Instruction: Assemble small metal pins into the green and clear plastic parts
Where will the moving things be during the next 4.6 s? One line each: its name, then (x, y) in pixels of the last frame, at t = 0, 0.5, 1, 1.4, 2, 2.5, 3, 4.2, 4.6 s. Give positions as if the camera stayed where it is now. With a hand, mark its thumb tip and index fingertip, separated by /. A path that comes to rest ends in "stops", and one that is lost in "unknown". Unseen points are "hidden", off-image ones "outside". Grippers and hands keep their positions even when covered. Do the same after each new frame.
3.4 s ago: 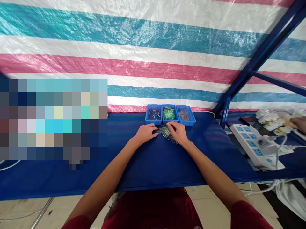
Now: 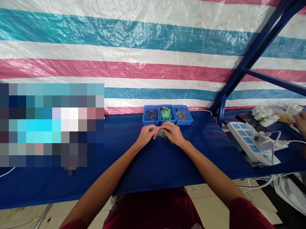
left hand: (160, 129)/(156, 135) (161, 130)/(159, 134) (159, 127)/(157, 133) (161, 130)/(160, 129) (160, 127)/(157, 135) (159, 128)/(158, 129) (158, 126)/(156, 125) (159, 128)/(158, 128) (158, 127)/(155, 122)

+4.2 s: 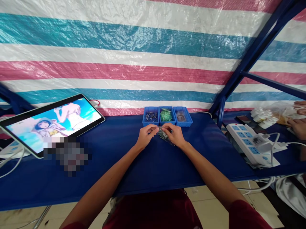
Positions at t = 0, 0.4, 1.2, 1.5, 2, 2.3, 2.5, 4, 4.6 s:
small clear plastic bag: (160, 129) (160, 129) (160, 128) (160, 129) (160, 128) (160, 127) (160, 128) (159, 129) (180, 113)
left hand: (158, 129)/(158, 130) (158, 128)/(155, 123) (158, 128)/(156, 126) (156, 126)/(157, 128) (157, 127)/(156, 129) (157, 127)/(156, 124) (159, 129)/(159, 128) (157, 127)/(156, 128) (150, 128)/(150, 129)
right hand: (163, 129)/(162, 128) (164, 130)/(160, 126) (166, 128)/(160, 125) (164, 128)/(161, 128) (165, 129)/(161, 128) (163, 129)/(161, 129) (162, 129)/(162, 129) (164, 130)/(159, 128) (178, 116)/(177, 115)

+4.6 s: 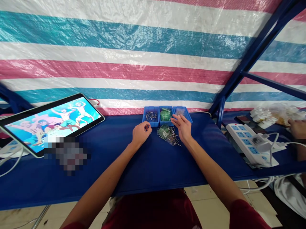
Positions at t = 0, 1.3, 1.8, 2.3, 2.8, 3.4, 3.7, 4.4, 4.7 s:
left hand: (150, 128)/(150, 128) (157, 128)/(158, 129) (156, 127)/(155, 133) (158, 130)/(159, 130) (157, 127)/(156, 135) (156, 126)/(155, 131) (157, 128)/(157, 129) (156, 127)/(155, 134) (157, 128)/(157, 128)
right hand: (178, 115)/(177, 115) (164, 126)/(164, 130) stops

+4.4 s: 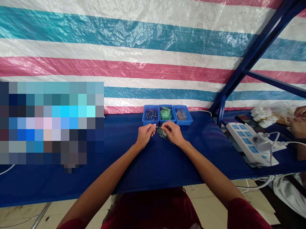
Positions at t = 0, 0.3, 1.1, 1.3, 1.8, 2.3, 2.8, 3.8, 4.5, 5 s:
left hand: (156, 125)/(155, 133) (157, 127)/(157, 127) (159, 129)/(160, 128) (158, 127)/(157, 128) (156, 126)/(156, 125) (156, 126)/(156, 128) (156, 125)/(154, 131) (156, 125)/(155, 126) (157, 126)/(158, 127) (157, 126)/(157, 124)

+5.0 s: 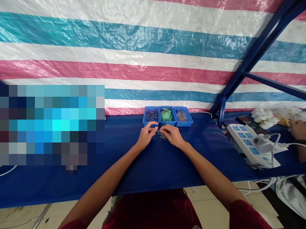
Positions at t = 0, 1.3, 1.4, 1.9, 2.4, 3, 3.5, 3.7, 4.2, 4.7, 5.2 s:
small bag of green plastic parts: (162, 134) (162, 134) (162, 134) (162, 132) (160, 127) stops
bunch of small metal pins: (157, 129) (152, 116) (152, 115) hidden hidden hidden hidden hidden hidden hidden hidden
left hand: (158, 128)/(158, 125) (153, 113)/(151, 117) (155, 118)/(153, 123) (159, 129)/(159, 132) (154, 126)/(155, 128) (159, 129)/(155, 122) (158, 128)/(159, 128) (158, 128)/(158, 129) (157, 127)/(155, 131) (153, 123)/(158, 127) (160, 130)/(158, 130)
right hand: (161, 131)/(159, 132) (164, 126)/(166, 133) (165, 125)/(167, 132) (165, 125)/(167, 132) (162, 128)/(162, 122) (166, 127)/(161, 125) (164, 127)/(164, 128) (164, 127)/(163, 129) (165, 128)/(160, 124) (164, 128)/(162, 128) (163, 128)/(161, 128)

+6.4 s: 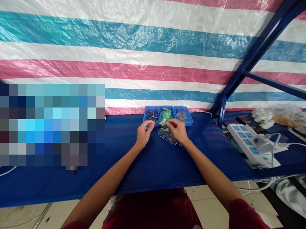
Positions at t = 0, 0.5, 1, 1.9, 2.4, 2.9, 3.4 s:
small bag of green plastic parts: (164, 120) (166, 114) stops
left hand: (155, 125)/(155, 124) (154, 125)/(154, 125) (155, 126)/(156, 126) (162, 137)/(163, 136) (160, 129)/(162, 128) (160, 130)/(161, 131) (158, 127)/(159, 129)
right hand: (167, 123)/(167, 125) (169, 112)/(167, 112) (168, 111)/(167, 109) (178, 142)/(178, 143) (169, 130)/(167, 133) (163, 130)/(163, 131) (164, 126)/(164, 130)

